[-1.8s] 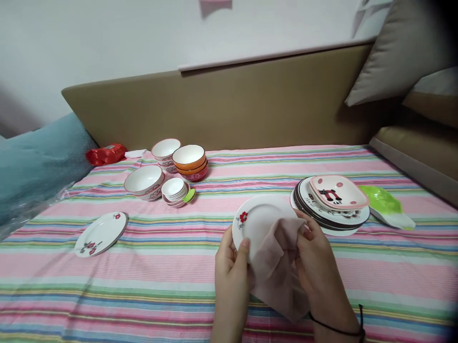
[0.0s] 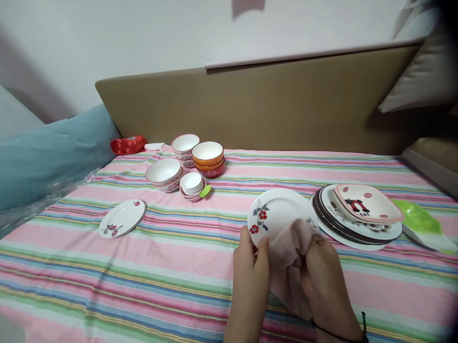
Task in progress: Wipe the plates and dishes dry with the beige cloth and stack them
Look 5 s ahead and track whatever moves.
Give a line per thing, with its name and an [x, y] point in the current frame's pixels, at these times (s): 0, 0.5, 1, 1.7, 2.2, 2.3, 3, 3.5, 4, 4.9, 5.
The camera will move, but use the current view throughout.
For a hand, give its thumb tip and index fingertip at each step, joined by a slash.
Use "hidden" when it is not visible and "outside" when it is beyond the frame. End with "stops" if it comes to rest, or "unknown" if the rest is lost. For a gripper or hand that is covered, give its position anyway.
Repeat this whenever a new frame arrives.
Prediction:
beige cloth: [290, 262] [289, 266] [299, 261] [296, 269] [276, 275] [282, 272] [283, 273] [278, 272] [284, 273] [291, 272] [292, 269]
white plate with red flowers: [279, 224] [276, 226] [274, 230] [284, 256] [266, 255] [268, 258] [268, 253] [269, 250] [272, 229] [273, 232] [279, 235]
left hand: [268, 237]/[265, 240] [262, 232]/[250, 216] [252, 225]/[251, 213] [266, 235]/[274, 263] [247, 226]/[252, 252] [250, 227]/[255, 253] [240, 226]/[251, 241] [249, 226]/[263, 240] [243, 227]/[253, 219] [242, 224]/[250, 216] [252, 226]/[260, 219]
right hand: [289, 234]/[294, 237] [292, 231]/[296, 225] [303, 226]/[291, 220] [312, 224]/[296, 233] [287, 236]/[283, 216] [293, 232]/[286, 217] [283, 235]/[281, 208] [284, 232]/[283, 217] [271, 241]/[305, 203] [292, 236]/[290, 220] [296, 230]/[292, 228]

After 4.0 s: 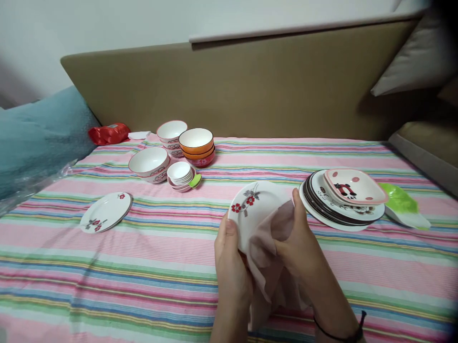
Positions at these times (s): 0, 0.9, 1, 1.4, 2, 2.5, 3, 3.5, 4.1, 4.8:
beige cloth: [272, 259] [279, 258] [280, 254] [280, 258] [273, 258] [278, 226] [248, 231] [287, 251] [280, 259] [279, 279]
white plate with red flowers: [260, 217] [262, 220] [267, 223] [265, 220] [268, 219] [264, 207] [226, 205] [273, 246] [260, 243] [261, 288]
left hand: [230, 217]/[242, 208] [229, 213]/[239, 204] [239, 215]/[249, 207] [239, 215]/[246, 205] [247, 217]/[256, 206] [249, 217]/[252, 201] [205, 213]/[210, 198] [278, 233]/[289, 253] [236, 220]/[249, 229] [256, 226]/[258, 251]
right hand: [260, 229]/[294, 190] [281, 222]/[279, 207] [285, 216]/[281, 215] [271, 229]/[285, 195] [259, 232]/[297, 188] [257, 213]/[290, 186] [241, 226]/[241, 195] [289, 212]/[282, 226] [283, 214]/[277, 214] [264, 225]/[268, 240]

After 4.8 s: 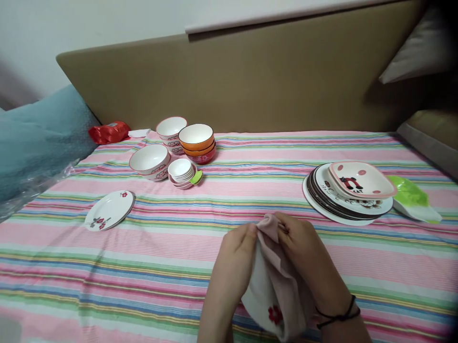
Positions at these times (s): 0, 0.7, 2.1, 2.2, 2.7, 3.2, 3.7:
beige cloth: [283, 274] [286, 253] [279, 244] [279, 244] [281, 249] [288, 249] [308, 271]
white plate with red flowers: [265, 284] [269, 228] [265, 213] [260, 204] [269, 224] [275, 226] [289, 252]
left hand: [258, 223]/[260, 247] [245, 212]/[250, 201] [252, 212]/[245, 204] [250, 214]/[241, 200] [254, 212]/[250, 202] [262, 224]/[248, 208] [277, 226]/[270, 210]
right hand: [267, 220]/[271, 236] [291, 207]/[289, 214] [289, 210]/[286, 210] [283, 209]/[280, 204] [293, 207]/[284, 210] [301, 212]/[301, 219] [305, 227]/[292, 218]

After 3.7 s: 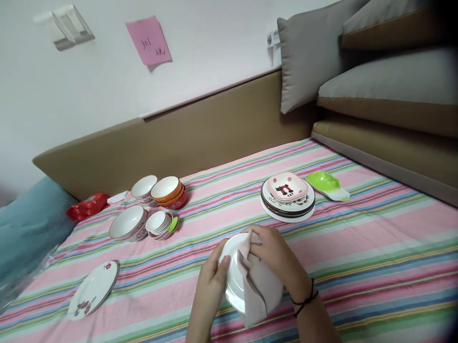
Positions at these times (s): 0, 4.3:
beige cloth: [258, 281] [252, 256]
white plate with red flowers: [245, 271] [226, 236]
white plate with red flowers: [93, 289] [218, 253]
left hand: [231, 252]/[230, 238] [202, 247]/[215, 236]
right hand: [251, 245]/[241, 241] [245, 231]/[243, 227]

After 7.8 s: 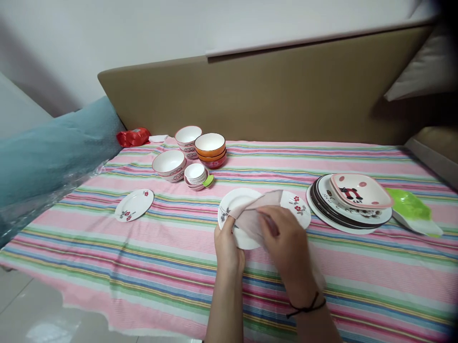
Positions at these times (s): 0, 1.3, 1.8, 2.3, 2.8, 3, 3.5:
beige cloth: [261, 215] [270, 218] [268, 216] [274, 231] [263, 211] [282, 264] [277, 233]
white plate with red flowers: [243, 218] hidden [245, 214] [225, 210] [265, 246] [255, 230] [250, 225]
right hand: [263, 217]/[256, 208] [233, 239]/[230, 210] [229, 233]/[228, 203] [233, 231]/[233, 203] [284, 208]/[274, 222] [281, 206]/[280, 226] [276, 212]/[265, 203]

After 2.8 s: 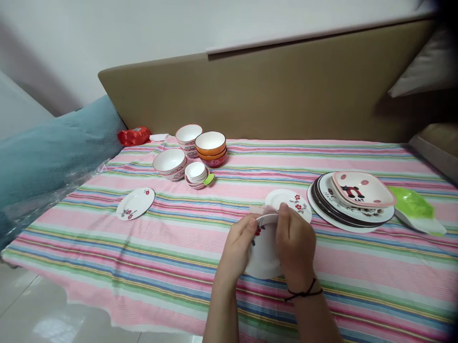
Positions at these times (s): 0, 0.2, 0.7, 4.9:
beige cloth: [263, 210] [282, 263] [277, 231] [285, 242]
white plate with red flowers: [265, 245] [255, 228] [250, 224] [263, 225]
left hand: [257, 218]/[270, 224] [233, 207]/[244, 209] [221, 206]/[232, 211] unknown
right hand: [285, 207]/[274, 221] [281, 204]/[280, 225] [276, 211]/[265, 201] [283, 205]/[281, 212]

